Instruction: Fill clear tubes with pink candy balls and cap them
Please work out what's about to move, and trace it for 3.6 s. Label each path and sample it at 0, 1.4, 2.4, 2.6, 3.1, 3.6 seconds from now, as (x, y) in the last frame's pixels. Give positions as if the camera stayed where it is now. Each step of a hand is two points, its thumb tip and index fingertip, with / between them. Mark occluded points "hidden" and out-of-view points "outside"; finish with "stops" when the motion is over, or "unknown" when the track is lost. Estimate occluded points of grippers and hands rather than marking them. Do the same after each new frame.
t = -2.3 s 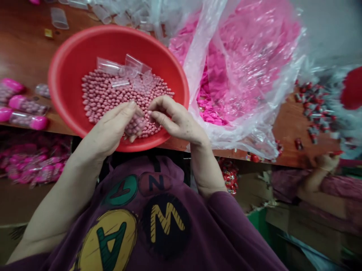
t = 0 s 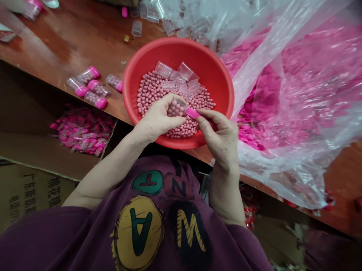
clear tube of pink candy balls: (178, 108) (187, 110) (187, 114) (184, 114) (185, 115) (188, 111)
pink plastic cap: (192, 113) (195, 104) (195, 109) (192, 110) (193, 112) (196, 107)
left hand: (187, 120)/(186, 106) (194, 111)/(197, 111) (198, 114)/(192, 119) (195, 114)/(187, 119) (194, 115)/(190, 120) (195, 113)/(194, 116)
right hand: (197, 115)/(196, 109) (199, 110)/(196, 106) (198, 113)/(192, 108) (197, 115)/(188, 111) (196, 117)/(189, 115) (199, 112)/(194, 105)

